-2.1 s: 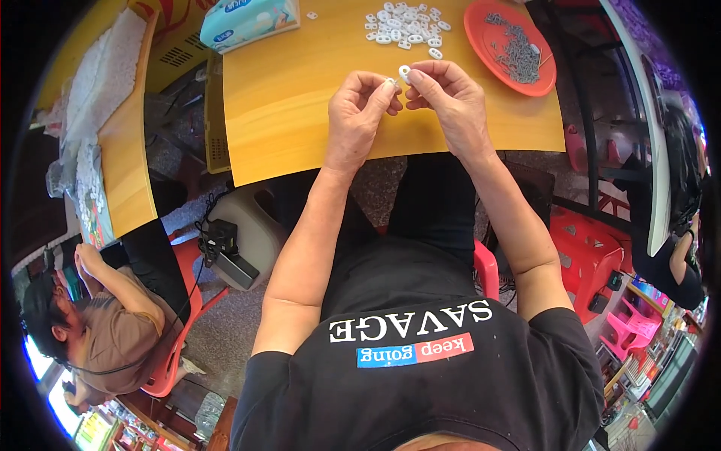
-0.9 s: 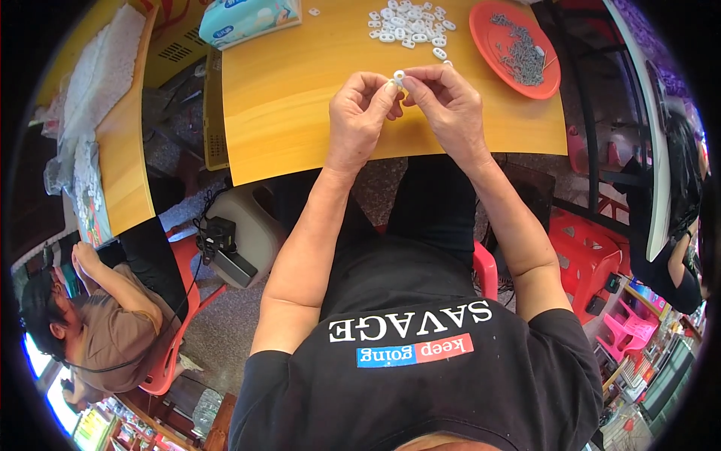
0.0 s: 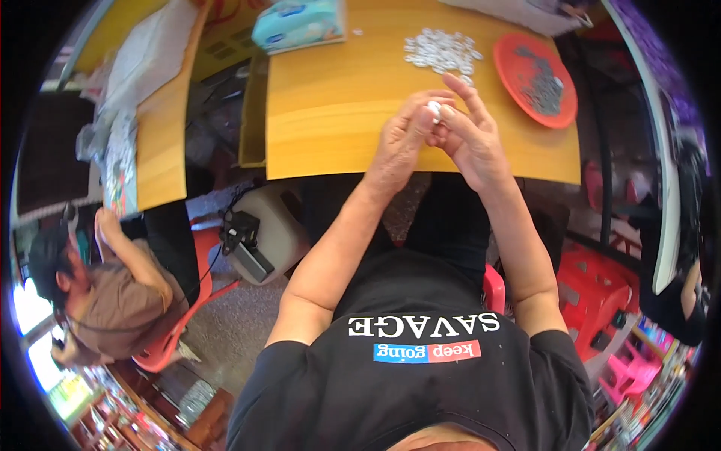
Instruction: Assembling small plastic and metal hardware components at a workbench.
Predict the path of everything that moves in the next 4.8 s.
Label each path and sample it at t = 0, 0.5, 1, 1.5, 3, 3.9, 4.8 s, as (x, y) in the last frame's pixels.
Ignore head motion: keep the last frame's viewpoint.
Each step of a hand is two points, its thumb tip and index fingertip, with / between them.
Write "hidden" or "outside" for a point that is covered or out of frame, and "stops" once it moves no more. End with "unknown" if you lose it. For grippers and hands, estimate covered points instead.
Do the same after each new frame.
small white plastic cord-lock plunger: hidden hidden hidden hidden (424, 95) (414, 107) (438, 118)
left hand: (430, 108)/(450, 102) (408, 108)/(426, 107) (377, 100)/(392, 97) (255, 74)/(249, 70) (419, 112)/(421, 96) (411, 112)/(413, 110) (430, 112)/(437, 120)
right hand: (449, 110)/(446, 80) (421, 110)/(422, 72) (418, 112)/(410, 85) (487, 100)/(483, 94) (430, 94)/(426, 89) (425, 111)/(424, 104) (451, 123)/(452, 113)

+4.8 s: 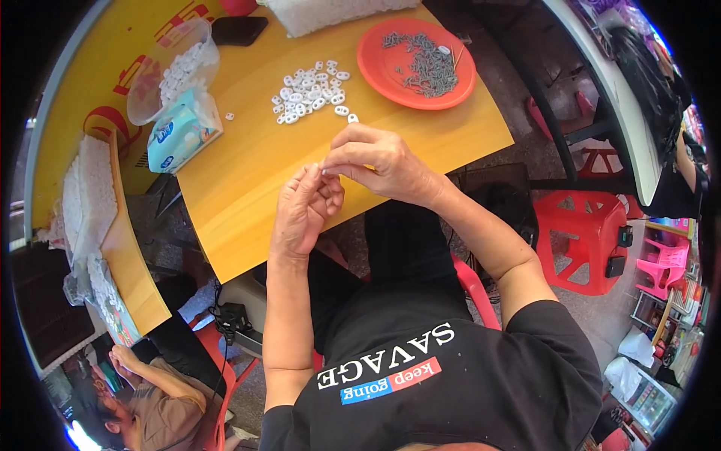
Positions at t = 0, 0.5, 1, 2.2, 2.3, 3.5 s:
small white plastic cord-lock plunger: (323, 170) (325, 165) (324, 157) (330, 156) (329, 156) hidden
right hand: (336, 170)/(330, 161) (336, 166)/(328, 157) (337, 159)/(335, 151) (405, 64)/(409, 58) (401, 56)/(407, 50) (328, 153)/(328, 157)

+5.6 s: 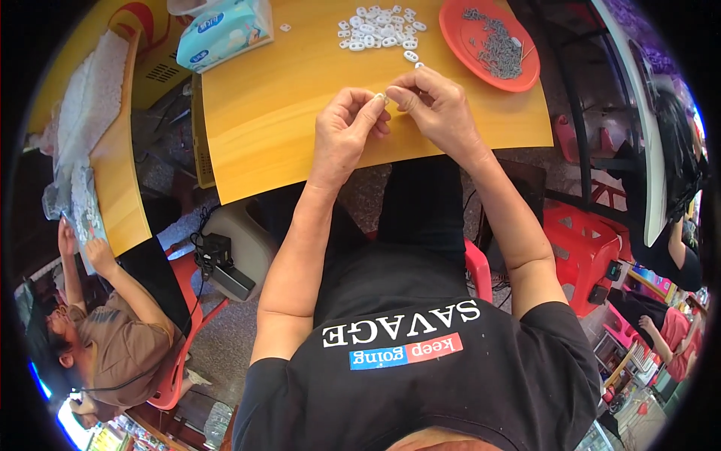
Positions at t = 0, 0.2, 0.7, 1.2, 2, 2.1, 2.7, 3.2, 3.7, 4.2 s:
white oval two-hole cord-lock shell: (419, 65) (419, 65) (419, 65) (418, 67) (398, 79) (399, 81) (386, 92) stops
tiny metal spring: (386, 97) hidden hidden hidden (376, 112) (376, 90) (378, 95) stops
right hand: (393, 91)/(399, 90) (394, 96)/(401, 95) (393, 101)/(393, 101) (423, 71)/(431, 68) (401, 82)/(390, 71) (403, 81)/(389, 73) (398, 94)/(386, 82) stops

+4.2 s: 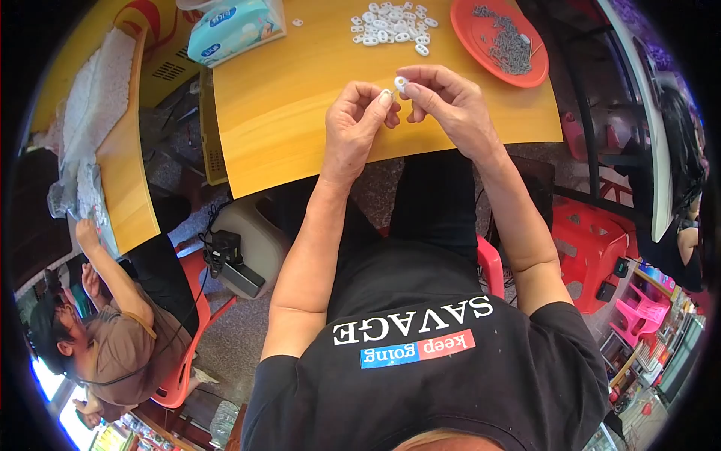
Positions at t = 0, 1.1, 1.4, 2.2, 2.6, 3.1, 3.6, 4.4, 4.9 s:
right hand: (410, 89)/(400, 73) (420, 77)/(411, 73) (413, 84)/(403, 79) (405, 89)/(400, 82) (396, 94)/(394, 87) (409, 90)/(402, 79) (414, 88)/(406, 75) stops

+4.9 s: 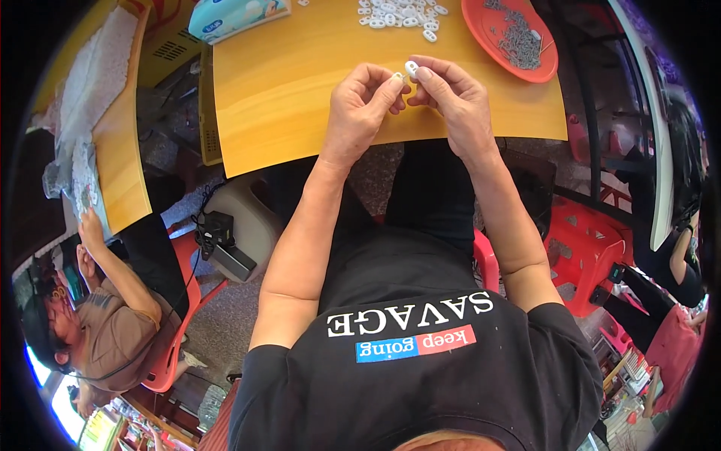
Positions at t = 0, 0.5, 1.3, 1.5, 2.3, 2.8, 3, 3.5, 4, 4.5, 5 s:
small white plastic cord-lock plunger: (399, 77) (398, 76) (400, 79) (400, 78) (403, 78) (395, 94) (387, 104) (387, 137) hidden hidden hidden
white oval two-hole cord-lock shell: (412, 70) (412, 70) (405, 73) (404, 73) (409, 72) (396, 85) (393, 96) (392, 127) (383, 130) (365, 126) hidden
left hand: (399, 80)/(398, 82) (400, 80)/(399, 82) (398, 82)/(399, 82) (399, 82)/(398, 83) (401, 83)/(405, 80) (383, 84)/(414, 70) (382, 101)/(416, 80) (409, 145)/(415, 108) (395, 151)/(406, 114) (365, 150)/(385, 102) (167, 101)/(155, 97)
right hand: (423, 73)/(412, 60) (423, 72)/(412, 64) (413, 77)/(409, 64) (413, 77)/(409, 67) (418, 76)/(410, 67) (415, 87)/(417, 50) (414, 100)/(417, 47) (423, 129)/(423, 56) (418, 138)/(423, 59) (394, 136)/(401, 57) (411, 104)/(405, 76)

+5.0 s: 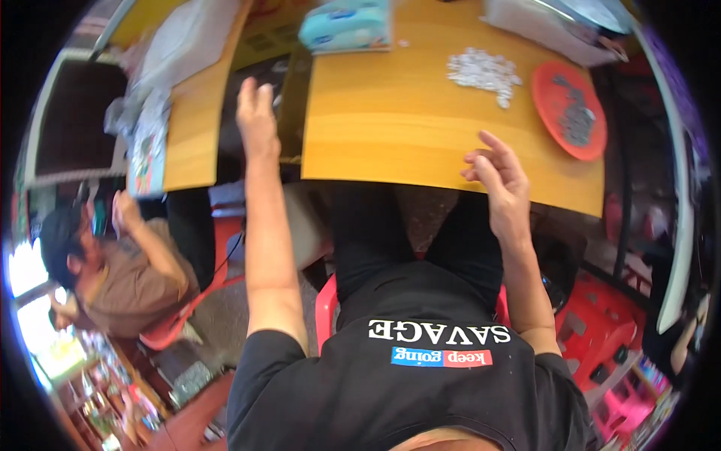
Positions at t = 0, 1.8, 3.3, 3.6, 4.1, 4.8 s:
small white plastic cord-lock plunger: hidden hidden (485, 135) (495, 152) (482, 144) (485, 148)
left hand: (266, 87)/(253, 78) (455, 136)/(465, 125) (473, 143)/(483, 126) (483, 155)/(493, 142) (478, 147)/(481, 142) (482, 151)/(485, 145)
right hand: (480, 159)/(480, 133) (505, 109)/(502, 102) (494, 135)/(489, 138) (507, 145)/(497, 153) (586, 132)/(587, 127) (570, 110)/(572, 108)

